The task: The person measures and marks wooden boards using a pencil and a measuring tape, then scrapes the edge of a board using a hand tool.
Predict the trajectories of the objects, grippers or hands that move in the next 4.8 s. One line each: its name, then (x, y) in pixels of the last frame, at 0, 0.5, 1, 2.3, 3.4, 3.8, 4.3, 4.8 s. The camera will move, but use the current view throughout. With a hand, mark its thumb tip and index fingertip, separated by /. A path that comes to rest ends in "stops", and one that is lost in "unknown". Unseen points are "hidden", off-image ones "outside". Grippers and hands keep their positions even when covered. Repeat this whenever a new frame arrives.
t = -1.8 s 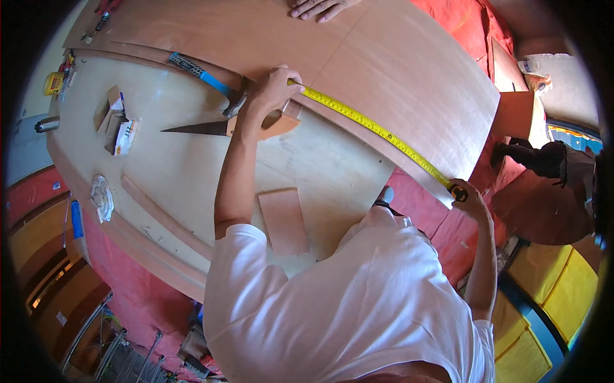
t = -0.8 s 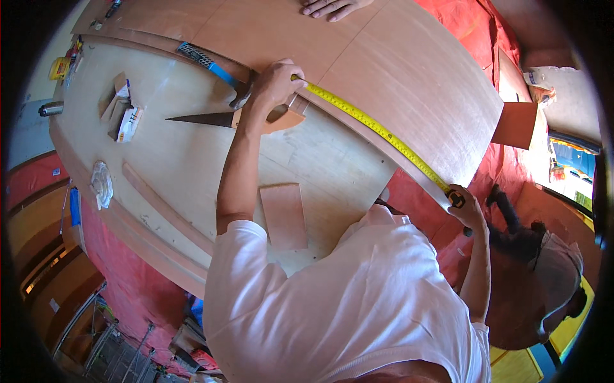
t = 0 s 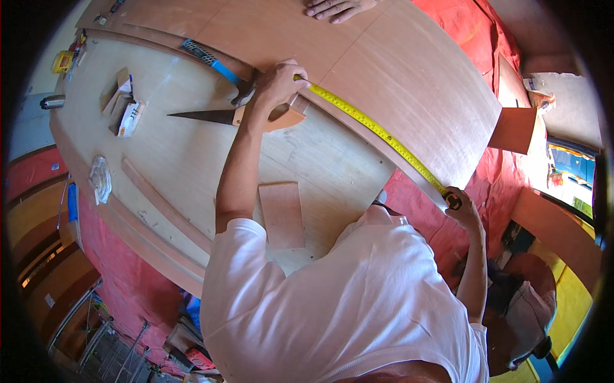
yellow and black tape measure: (452, 200) (452, 201) (452, 199) (458, 216) (449, 215) (450, 215) (445, 213) (433, 207)
left hand: (306, 83)/(302, 80) (307, 84)/(302, 81) (307, 82)/(302, 79) (280, 73)/(277, 69) (271, 74)/(268, 71) (274, 73)/(271, 69) (266, 75)/(263, 72) (265, 71)/(262, 64)
right hand: (449, 211)/(449, 189) (449, 211)/(449, 190) (448, 210)/(449, 189) (453, 224)/(453, 209) (451, 222)/(452, 208) stops

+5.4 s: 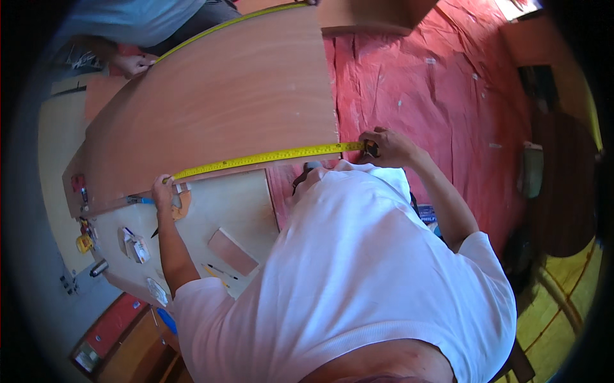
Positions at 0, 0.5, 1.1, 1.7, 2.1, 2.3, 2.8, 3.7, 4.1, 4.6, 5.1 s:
yellow and black tape measure: (369, 147) (363, 155) (355, 157) (362, 150) (363, 148) (364, 149) (358, 153) (379, 130) (414, 120) (458, 123) (443, 106)
left hand: (167, 184)/(164, 182) (173, 185)/(169, 186) (175, 179)/(170, 179) (175, 182)/(171, 182) (172, 183)/(168, 183) (172, 183)/(168, 183) (169, 175)/(168, 176) (193, 129)/(176, 129) (247, 119)/(229, 121) (240, 108)/(219, 117) (217, 91)/(198, 99)
right hand: (368, 154)/(362, 146) (379, 159)/(359, 138) (379, 153)/(358, 137) (373, 157)/(356, 141) (370, 158)/(355, 141) (365, 164)/(354, 141) (370, 154)/(354, 139) (386, 135)/(378, 123) (417, 131)/(408, 121) (460, 131)/(451, 121) (445, 113)/(436, 101)

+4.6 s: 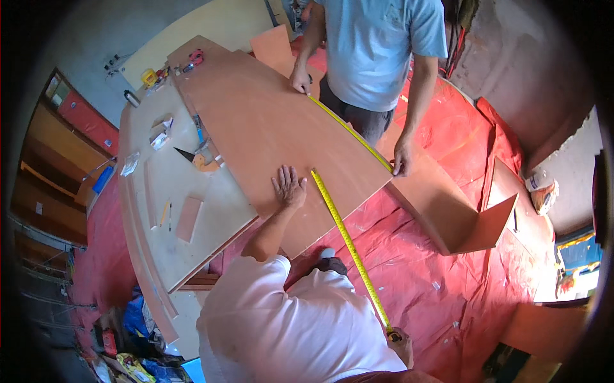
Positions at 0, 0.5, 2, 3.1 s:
yellow and black tape measure: (394, 336) (394, 314) (275, 239) (251, 245)
left hand: (304, 179)/(291, 167) (309, 156)/(298, 144) (238, 170)/(243, 174) (204, 174)/(210, 175)
right hand: (388, 341)/(391, 330) (389, 319)/(393, 307) (264, 241)/(273, 236) (242, 248)/(249, 238)

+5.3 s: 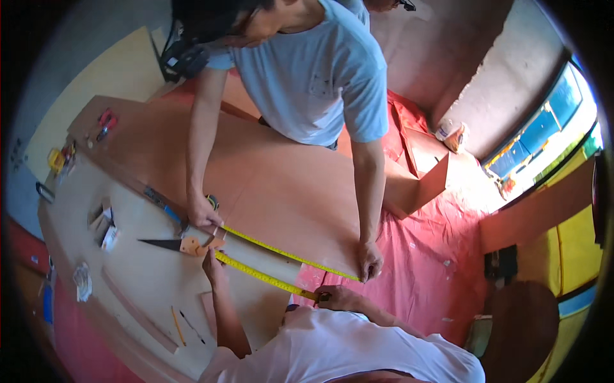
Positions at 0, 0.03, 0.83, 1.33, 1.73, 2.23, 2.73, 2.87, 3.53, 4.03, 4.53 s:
yellow and black tape measure: (323, 297) (324, 297) (420, 289) (441, 283) (438, 244) (431, 208) (423, 165) (416, 155) (352, 104) (287, 79) (229, 76)
left hand: (214, 246)/(220, 248) (212, 244)/(219, 245) (407, 266)/(403, 269) (435, 221)/(433, 227) (430, 189)/(427, 192) (410, 168)/(407, 173) (393, 156)/(388, 157) (388, 154)/(382, 155) (348, 191)/(347, 193) (328, 157)/(329, 159) (239, 88)/(235, 90)
right hand: (318, 303)/(317, 299) (320, 303)/(319, 298) (418, 294)/(411, 281) (430, 286)/(425, 279) (432, 249)/(429, 245) (431, 204)/(426, 204) (420, 161)/(417, 161) (413, 150)/(409, 151) (345, 100)/(345, 103) (284, 80)/(282, 83) (233, 76)/(231, 79)

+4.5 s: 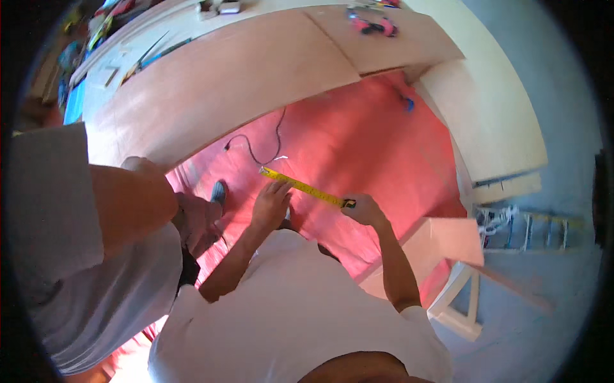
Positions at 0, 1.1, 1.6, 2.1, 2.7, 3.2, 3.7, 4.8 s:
yellow and black tape measure: (348, 203) (342, 76) (336, 79) (337, 80) (335, 78) (337, 77) (337, 76) (353, 71)
left hand: (288, 199)/(288, 189) (197, 137)/(197, 133) (199, 139)/(200, 137) (201, 140)/(200, 137) (193, 141)/(191, 138) (195, 139)/(190, 135) (191, 137)/(190, 136) (185, 146)/(183, 143)
right hand: (344, 210)/(343, 205) (343, 84)/(336, 77) (336, 86)/(329, 79) (337, 87)/(330, 80) (337, 86)/(330, 79) (339, 84)/(331, 79) (338, 83)/(331, 78) (354, 82)/(348, 79)

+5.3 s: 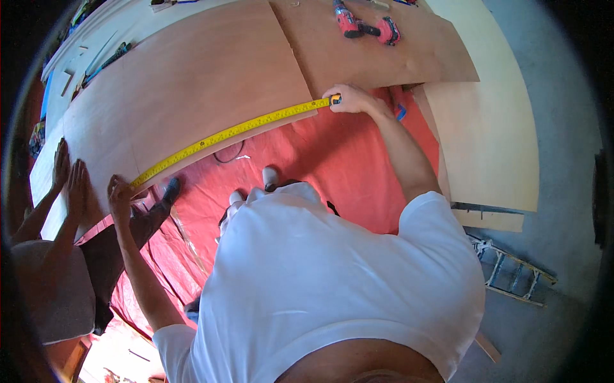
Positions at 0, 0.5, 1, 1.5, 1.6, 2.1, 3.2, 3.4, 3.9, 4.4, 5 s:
yellow and black tape measure: (335, 100) (340, 106) (341, 110) (337, 111) (339, 112) (341, 114) (309, 134) (333, 88) (347, 57) (351, 63) (351, 63)
left hand: (129, 184)/(126, 179) (131, 186)/(127, 182) (130, 188)/(127, 185) (125, 191)/(123, 188) (126, 190)/(125, 186) (128, 188)/(126, 185) (213, 154)/(200, 135) (232, 172)/(220, 139) (229, 147)/(232, 121) (289, 129)/(296, 102) (289, 190)/(291, 167)
right hand: (337, 110)/(330, 103) (338, 112)/(332, 104) (340, 112)/(334, 103) (339, 111)/(333, 101) (339, 112)/(334, 102) (339, 110)/(334, 103) (307, 141)/(306, 112) (330, 90)/(341, 68) (341, 56)/(351, 41) (383, 21)/(386, 9) outside

